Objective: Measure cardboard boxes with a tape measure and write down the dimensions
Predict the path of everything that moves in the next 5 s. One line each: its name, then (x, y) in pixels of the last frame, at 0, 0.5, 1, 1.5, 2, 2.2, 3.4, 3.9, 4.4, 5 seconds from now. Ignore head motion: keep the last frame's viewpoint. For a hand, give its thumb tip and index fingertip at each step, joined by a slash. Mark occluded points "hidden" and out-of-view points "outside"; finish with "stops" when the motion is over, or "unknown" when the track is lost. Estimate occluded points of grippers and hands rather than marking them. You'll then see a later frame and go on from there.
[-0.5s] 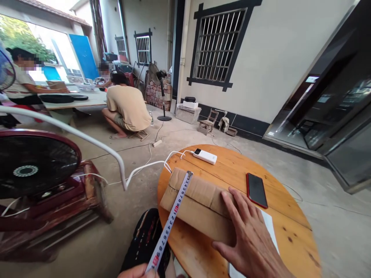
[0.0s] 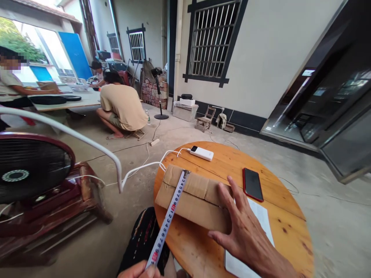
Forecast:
brown cardboard box: (194, 199) (194, 195) (194, 199) (198, 194) (199, 192) (200, 190) (199, 164) stops
yellow tape measure: hidden (121, 248) (122, 202) (120, 210) (160, 255) (166, 260) (176, 269) (209, 274) (230, 251) (225, 229)
black pen: hidden (251, 220) (251, 220) (251, 220) (251, 220) (251, 220) (251, 220) (253, 214) (297, 227) (259, 211)
right hand: (214, 228)/(221, 186) (216, 225)/(242, 183) (216, 229)/(242, 188) (218, 218)/(240, 179) (225, 174)/(223, 170) (229, 173)/(222, 177) (224, 183)/(233, 161) (256, 222)/(251, 220) (287, 225)/(275, 224) (243, 206)/(241, 209)

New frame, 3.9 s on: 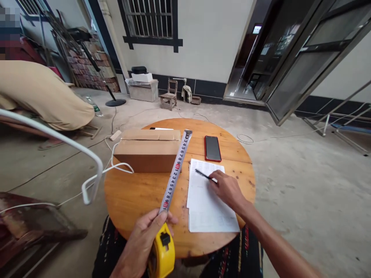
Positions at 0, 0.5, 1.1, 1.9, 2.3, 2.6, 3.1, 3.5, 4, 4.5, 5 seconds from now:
yellow tape measure: (163, 251) (186, 219) (182, 201) (180, 202) stops
black pen: (206, 177) (237, 175) (211, 172) (208, 178) stops
left hand: (166, 211)/(173, 219) (189, 188)/(192, 197) (185, 177)/(188, 184) stops
right hand: (212, 181)/(210, 180) (232, 175)/(225, 178) (200, 172)/(199, 175) (196, 177)/(195, 180) stops

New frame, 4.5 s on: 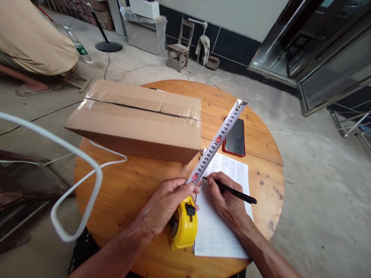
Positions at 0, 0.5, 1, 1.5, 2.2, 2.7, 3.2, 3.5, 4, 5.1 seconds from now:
black pen: (230, 190) (231, 189) (234, 187) (232, 188) (233, 187) (236, 188) (236, 188) (234, 188) (238, 186) (235, 187)
right hand: (211, 180)/(208, 185) (211, 179)/(207, 184) (213, 179)/(211, 183) (212, 180)/(209, 184) (212, 180)/(210, 184) (215, 179)/(212, 184) stops

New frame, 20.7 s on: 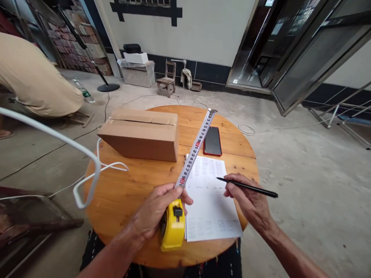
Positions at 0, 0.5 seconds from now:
yellow tape measure: (174, 224) (181, 204)
left hand: (184, 187)/(189, 201) (188, 175)/(194, 182)

